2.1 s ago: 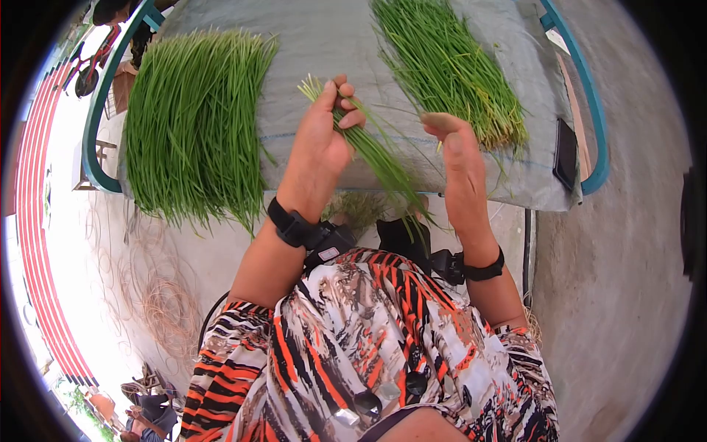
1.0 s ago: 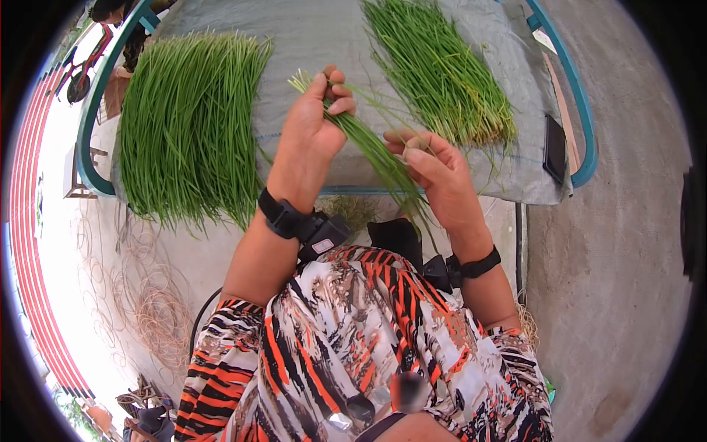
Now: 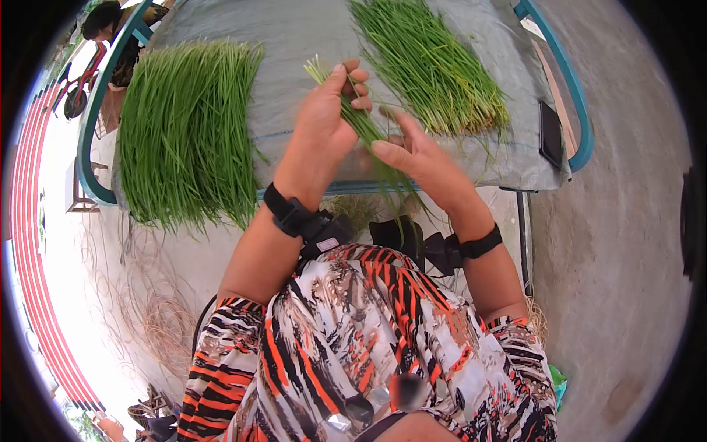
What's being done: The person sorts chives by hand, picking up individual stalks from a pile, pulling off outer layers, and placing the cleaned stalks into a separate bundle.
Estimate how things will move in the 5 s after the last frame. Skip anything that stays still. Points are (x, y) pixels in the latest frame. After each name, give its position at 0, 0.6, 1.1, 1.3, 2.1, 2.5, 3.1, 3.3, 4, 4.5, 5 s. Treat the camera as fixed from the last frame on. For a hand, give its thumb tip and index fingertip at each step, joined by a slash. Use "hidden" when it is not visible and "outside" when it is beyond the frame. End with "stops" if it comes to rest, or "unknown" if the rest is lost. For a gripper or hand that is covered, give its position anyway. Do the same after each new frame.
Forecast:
bunch of green chives: (362, 124) (372, 130) (372, 133) (372, 133) (362, 138) (344, 141) (360, 154) (417, 143) (389, 117) (354, 160) (327, 143)
left hand: (336, 66)/(352, 63) (328, 61)/(345, 58) (305, 62)/(322, 59) (301, 63)/(318, 59) (299, 70)/(310, 70) (330, 69)/(336, 71) (381, 97)/(381, 83) (419, 141)/(435, 121) (408, 124)/(409, 123) (379, 79)/(396, 94) (288, 68)/(306, 67)
right hand: (381, 140)/(376, 125) (405, 136)/(372, 145) (421, 145)/(383, 150) (424, 149)/(386, 153) (481, 186)/(473, 198) (450, 150)/(452, 144) (457, 140)/(457, 140) (449, 143)/(450, 142) (475, 143)/(473, 136) (421, 150)/(410, 159) (449, 190)/(439, 198)

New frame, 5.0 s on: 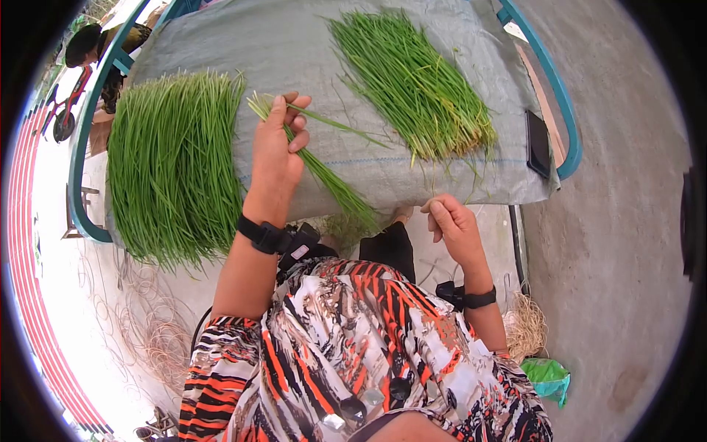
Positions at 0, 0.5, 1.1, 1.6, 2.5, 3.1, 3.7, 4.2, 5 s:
bunch of green chives: (316, 167) (318, 166) (321, 168) (327, 170) (339, 178) (389, 168) (338, 190) (328, 176) (332, 178)
left hand: (279, 98)/(295, 96) (285, 98)/(303, 96) (292, 101)/(305, 99) (297, 105)/(312, 104) (335, 112)/(336, 112) (382, 167)/(387, 160) (369, 117)/(383, 136) (296, 96)/(314, 96) (310, 97)/(326, 98)
right hand: (433, 205)/(423, 214) (414, 183)/(422, 155) (391, 191)/(380, 191) (419, 173)/(420, 164) (439, 139)/(433, 139) (416, 166)/(417, 158) (385, 159)/(375, 160) (415, 178)/(406, 193) (365, 152)/(358, 147)

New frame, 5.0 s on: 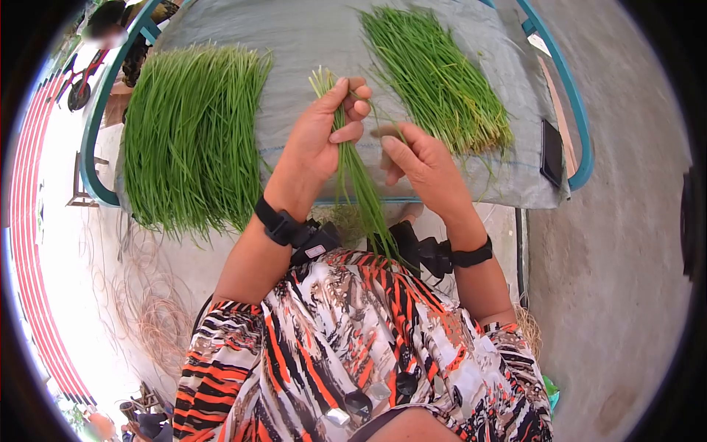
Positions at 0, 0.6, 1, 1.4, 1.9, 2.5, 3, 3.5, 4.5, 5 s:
bunch of green chives: (351, 164) (337, 159) (336, 161) (340, 162) (370, 150) (290, 138) hidden hidden hidden hidden
left hand: (336, 80)/(353, 83) (308, 81)/(326, 79) (309, 81)/(326, 79) (317, 83)/(333, 84) (359, 74)/(376, 80) (260, 41)/(272, 47) (216, 64)/(199, 55) (232, 79)/(234, 59) (396, 179)/(395, 163) (424, 147)/(435, 124)
right hand: (388, 141)/(381, 135) (378, 149)/(382, 120) (371, 144)/(365, 139) (394, 145)/(389, 144) (446, 131)/(446, 107) (371, 213)/(364, 218) (393, 207)/(385, 211) (388, 216)/(381, 218) (458, 148)/(457, 144) (462, 170)/(468, 151)

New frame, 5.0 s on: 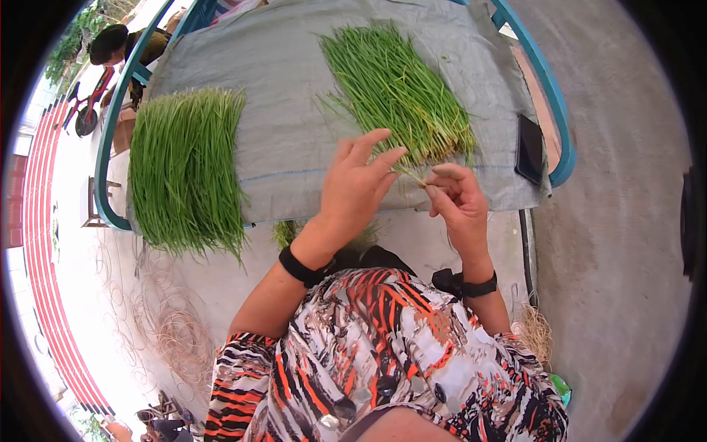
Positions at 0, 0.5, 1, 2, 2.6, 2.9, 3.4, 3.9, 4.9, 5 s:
thin bunch of chives: (400, 169) (402, 174) (409, 180) (399, 188) (344, 147) (337, 149) (330, 166) (317, 170) (339, 176) (342, 180)
left hand: (392, 174)/(398, 152) (390, 184)/(397, 171) (395, 190)/(400, 178) (384, 196)/(388, 183) (310, 103)/(329, 94) (279, 112)/(292, 103) (273, 125)/(287, 122) (263, 125)/(273, 125) (313, 118)/(329, 117) (321, 121)/(338, 122)
right hand: (431, 190)/(436, 170) (431, 186)/(431, 165) (430, 187)/(430, 180) (416, 182)/(414, 186) (372, 162)/(346, 166) (388, 144)/(347, 169) (379, 179)/(363, 201) (406, 230)/(412, 244) (409, 172)/(412, 166) (408, 174)/(410, 169)

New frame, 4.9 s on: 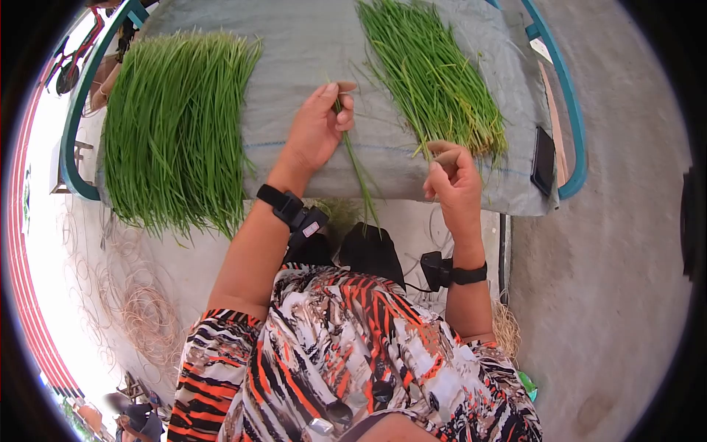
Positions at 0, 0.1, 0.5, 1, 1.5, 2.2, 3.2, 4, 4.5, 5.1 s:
thin bunch of chives: (351, 155) (354, 160) (360, 180) hidden hidden (365, 172) (339, 156) (335, 173) (329, 190) (411, 194)
single chive stalk: hidden hidden hidden hidden hidden hidden hidden hidden (404, 166) (375, 147)
left hand: (333, 85)/(352, 87) (343, 90)/(361, 94) (360, 114)/(369, 106) (398, 185)/(421, 167) (398, 204)/(418, 193) (356, 103)/(375, 104) (321, 94)/(333, 94) (332, 98)/(346, 102) (352, 126)/(350, 116) (396, 197)/(413, 182)
right hand: (431, 165)/(435, 160) (429, 168)/(433, 162) (427, 168)/(433, 154) (426, 179)/(429, 163) (449, 175)/(453, 148) (432, 167)/(426, 167) (413, 204)/(406, 212) (438, 155)/(436, 157) (421, 190)/(423, 190) (424, 191)/(423, 167)

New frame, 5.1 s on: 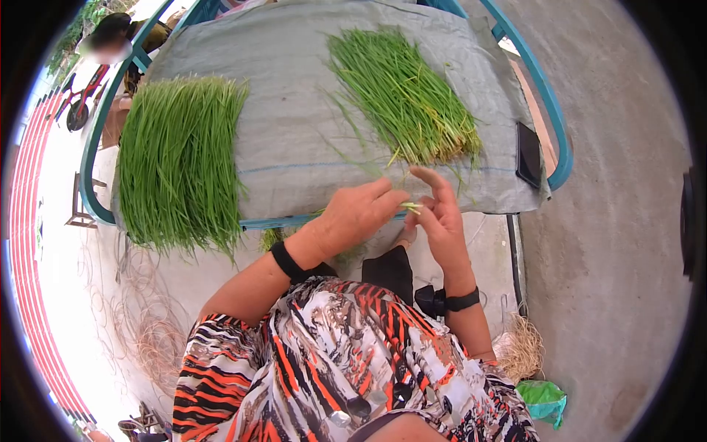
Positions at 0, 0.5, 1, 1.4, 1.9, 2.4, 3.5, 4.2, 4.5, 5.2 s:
thin bunch of chives: (407, 206) (327, 196) (359, 220) (324, 172) (321, 178) (322, 178) (331, 167) (339, 170) (342, 173) (338, 182)
single chive stalk: (369, 168) (396, 190) (395, 183) (365, 165) (365, 177) (363, 162) hidden hidden hidden hidden
left hand: (393, 210)/(407, 195) (330, 126)/(347, 130) (380, 146)/(392, 163) (299, 106)/(310, 109) (290, 117)/(300, 118) (289, 116)/(300, 118) (315, 116)/(330, 122) (324, 115)/(337, 123) (326, 115)/(339, 123) (329, 113)/(341, 123)
right hand: (418, 202)/(414, 181) (397, 199)/(383, 203) (402, 195)/(389, 211) (419, 212)/(409, 226) (442, 232)/(433, 245) (458, 223)/(448, 234) (415, 166)/(424, 171) (407, 196)/(412, 197) (399, 217)/(406, 216) (420, 159)/(429, 157)

